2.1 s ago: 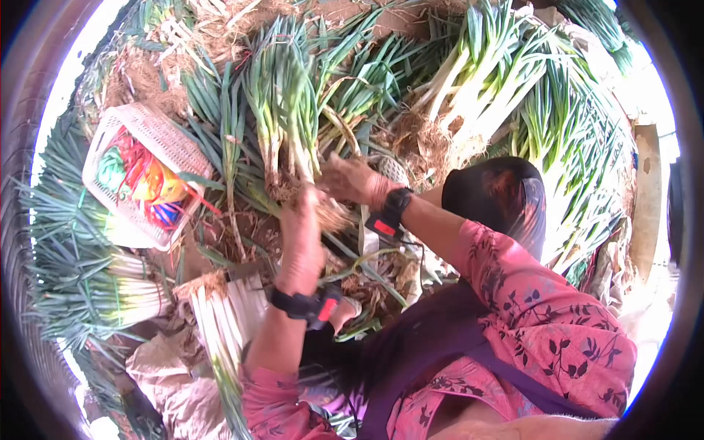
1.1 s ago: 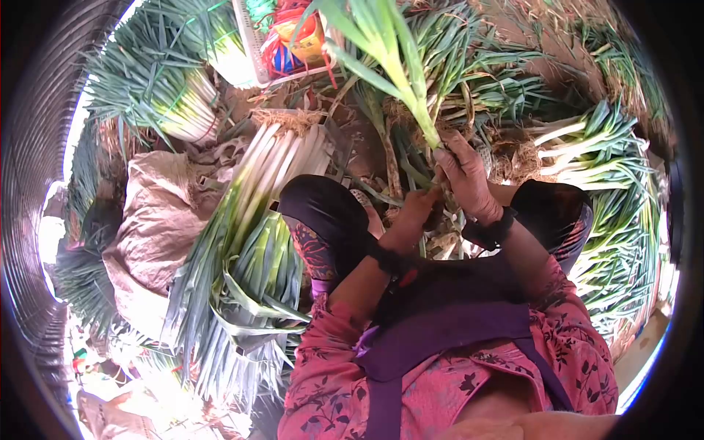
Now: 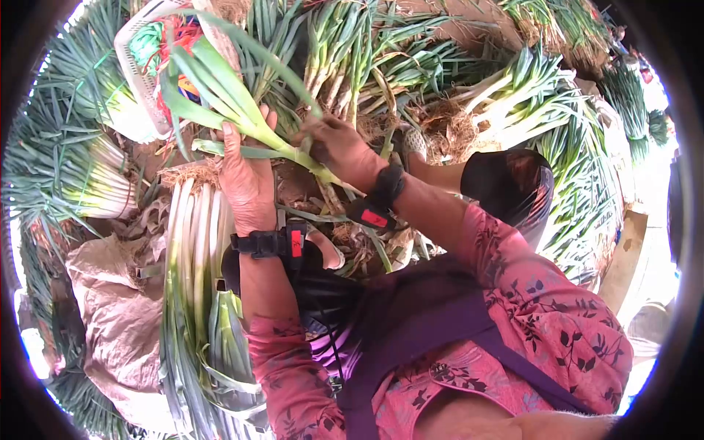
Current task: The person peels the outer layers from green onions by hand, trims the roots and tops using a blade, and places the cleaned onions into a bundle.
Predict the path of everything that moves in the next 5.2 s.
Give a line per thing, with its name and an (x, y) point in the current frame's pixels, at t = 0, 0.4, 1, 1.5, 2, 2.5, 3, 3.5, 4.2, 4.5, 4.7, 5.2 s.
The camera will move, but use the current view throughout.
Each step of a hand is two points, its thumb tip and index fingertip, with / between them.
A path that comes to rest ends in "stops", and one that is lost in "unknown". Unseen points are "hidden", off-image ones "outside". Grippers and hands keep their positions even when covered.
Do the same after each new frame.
thick green onion with short leaves: (267, 136) (264, 144) (274, 138) (262, 156) (233, 166) (207, 185) (266, 146) (268, 145) (279, 163) (242, 172) (231, 181) (257, 184)
green onion with curved stem and long leaves: hidden hidden hidden (353, 93) (353, 93) (353, 93) (353, 93) (331, 115) (296, 140) (245, 152) (228, 160) (268, 157)
left hand: (224, 126)/(230, 105) (213, 120)/(224, 102) (227, 112)/(234, 99) (205, 133)/(208, 118) (173, 147)/(182, 132) (141, 164)/(161, 144) (241, 111)/(256, 112) (265, 116)/(266, 112) (285, 120)/(276, 111) (226, 126)/(220, 120) (212, 131)/(205, 125) (230, 131)/(232, 123)
right hand: (308, 126)/(305, 133) (372, 199)/(368, 189) (329, 190)/(325, 183) (393, 218)/(391, 217) (367, 172)/(360, 162) (386, 232)/(378, 230) (359, 101)/(358, 107) (321, 136)/(325, 138) (312, 139)/(301, 145) (359, 185)/(357, 178) (404, 209)/(403, 207) (290, 175)/(283, 167)

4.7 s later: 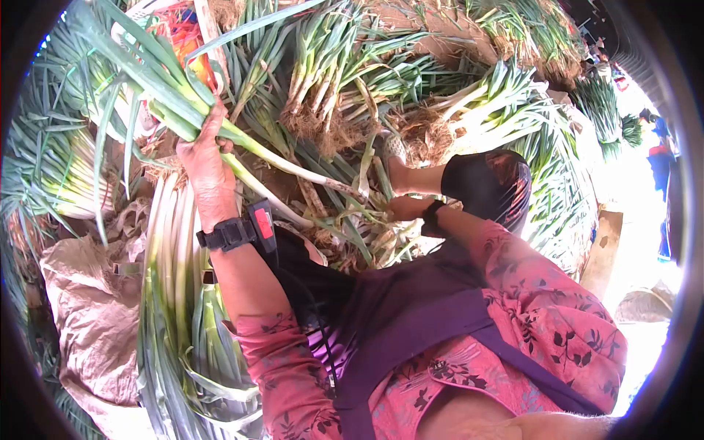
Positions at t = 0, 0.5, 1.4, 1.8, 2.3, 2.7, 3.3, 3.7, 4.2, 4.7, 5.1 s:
thick green onion with short leaves: (230, 161) (260, 161) (278, 154) (280, 148) (275, 148) (287, 146) (285, 152) (282, 155) (281, 157) (277, 158) (287, 161)
green onion with curved stem and long leaves: (234, 134) (276, 132) (288, 115) (291, 106) (283, 110) (298, 105) (285, 112) (274, 115) (276, 119) (274, 119) (273, 109)
left hand: (220, 106)/(211, 101) (242, 103)/(242, 99) (271, 104)/(263, 92) (277, 101)/(267, 93) (266, 100)/(260, 93) (282, 100)/(280, 90) (271, 101)/(261, 97) (261, 103)/(252, 101) (271, 111)/(261, 110) (252, 106)/(244, 105) (262, 97)/(261, 98)
right hand: (387, 209)/(386, 208) (292, 156)/(284, 150) (348, 188)/(349, 184) (315, 156)/(318, 139) (329, 142)/(335, 135) (322, 131)/(317, 135) (344, 146)/(332, 133) (345, 176)/(340, 163) (336, 185)/(337, 181) (371, 162)/(363, 153) (351, 209)/(350, 199)

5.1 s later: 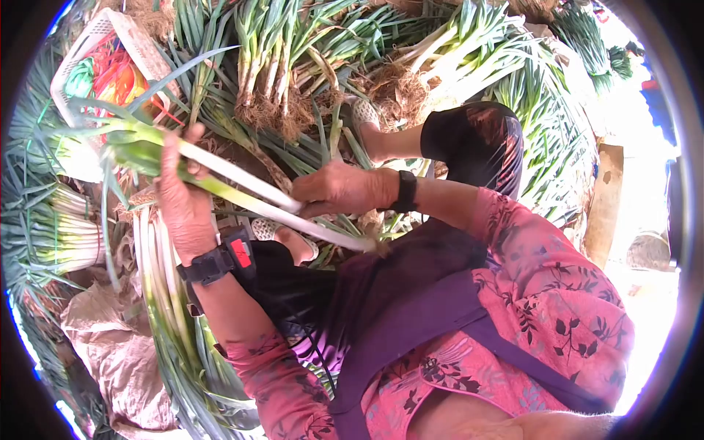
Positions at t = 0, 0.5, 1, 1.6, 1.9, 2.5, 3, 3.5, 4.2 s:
thick green onion with short leaves: (220, 189) (226, 183) (213, 192) (185, 185) (208, 168) (209, 159) (221, 170) (241, 172) (216, 184)
green onion with curved stem and long leaves: (181, 146) (192, 135) (175, 147) (151, 168) (180, 141) (183, 127) (193, 128) (217, 123) (184, 148)
slender green onion: hidden hidden hidden (286, 75) (286, 75) (293, 108) (271, 116) (253, 144) (218, 147)
left hand: (170, 135)/(174, 131) (198, 129)/(188, 121) (167, 146)/(167, 127) (140, 163)/(137, 155) (182, 132)/(186, 140) (196, 128)/(201, 129) (213, 122)/(205, 122) (247, 129)/(232, 113) (207, 150)/(199, 127)
right hand: (306, 216)/(304, 204) (365, 202)/(366, 199) (299, 203)/(296, 208) (337, 170)/(337, 166) (289, 101)/(292, 109) (290, 152)/(286, 157) (283, 129)/(280, 139) (294, 183)/(293, 174) (300, 141)/(287, 136)

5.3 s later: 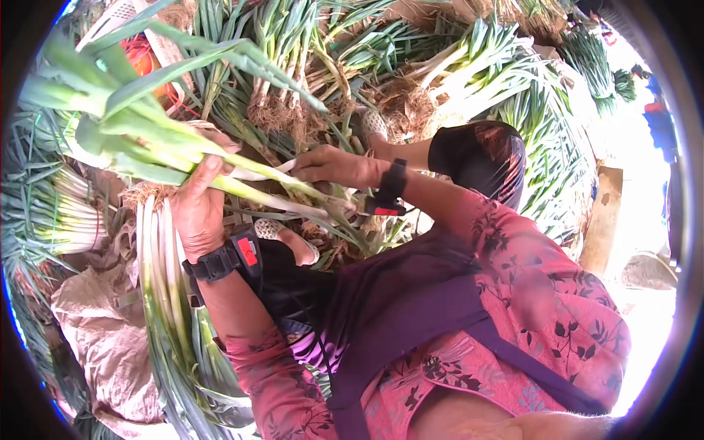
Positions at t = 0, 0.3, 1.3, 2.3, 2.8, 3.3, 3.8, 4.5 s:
thick green onion with short leaves: (228, 185) (234, 177) (198, 184) (233, 154) (573, 84) hidden hidden hidden
green onion with curved stem and long leaves: (198, 156) (203, 142) (177, 170) (223, 144) (575, 80) hidden hidden hidden
slender green onion: (225, 157) (236, 143) (206, 167) (248, 145) (578, 88) hidden hidden hidden
large green onion with thick stalk: hidden hidden hidden hidden hidden hidden (376, 33) (318, 53)
left hand: (215, 155)/(205, 125) (227, 145)/(221, 125) (148, 167)/(143, 137) (238, 141)/(214, 116) (608, 111)/(589, 77) (383, 104)/(375, 102) (292, 89)/(291, 91) (267, 114)/(277, 104)
right hand: (299, 177)/(297, 185) (350, 185)/(355, 191) (340, 167)/(343, 158) (354, 175)/(329, 146) (561, 144)/(564, 132) (506, 184)/(504, 185) (435, 31)/(424, 34) (322, 75)/(322, 82)

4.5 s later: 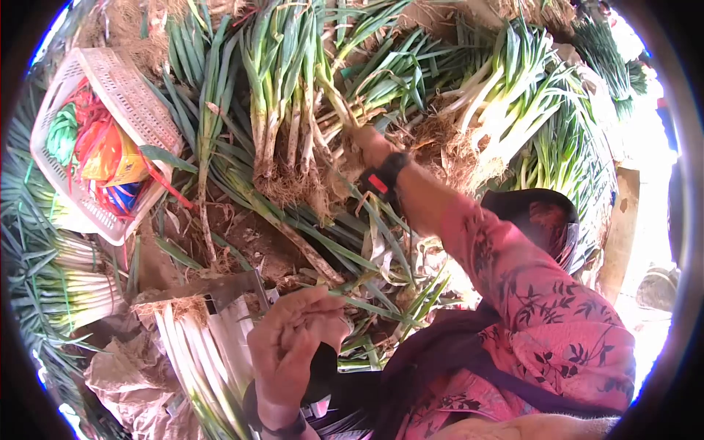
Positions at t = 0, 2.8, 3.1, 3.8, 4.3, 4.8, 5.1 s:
large green onion with thick stalk: (334, 97) (238, 336) (286, 323) (276, 290) (316, 273) (398, 226) (411, 257)
left hand: (313, 318)/(320, 292) (263, 423)/(232, 366) (279, 414)/(269, 337) (334, 346)/(309, 321) (355, 297)/(318, 294) (506, 248)/(482, 274) (502, 259)/(456, 273)
right hand: (344, 130)/(343, 137) (385, 383)/(371, 371) (403, 377)/(395, 367) (416, 367)/(410, 349) (450, 347)/(463, 328) (467, 313)/(478, 291) (492, 362)/(472, 357)

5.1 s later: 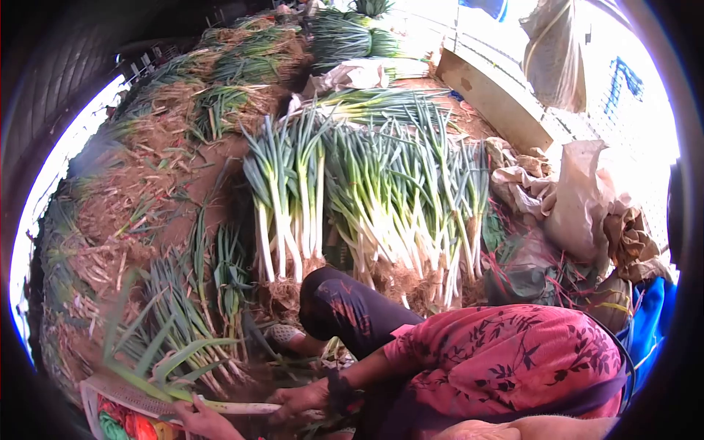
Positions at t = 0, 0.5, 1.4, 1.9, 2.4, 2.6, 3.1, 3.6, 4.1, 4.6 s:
large green onion with thick stalk: (198, 405) (207, 412) (201, 433) outside (189, 435) (186, 428) outside outside outside (199, 439)
left hand: (196, 393)/(192, 404) (214, 412)/(200, 408) (205, 433)/(199, 433) outside/(189, 430) outside/(177, 431) (198, 432)/(188, 428) (231, 416)/(223, 412) outside outside outside
right hand: (277, 425)/(277, 426) (276, 415)/(277, 417) (258, 421)/(276, 426) outside (280, 436)/(284, 439) (281, 432)/(288, 435) outside outside outside outside

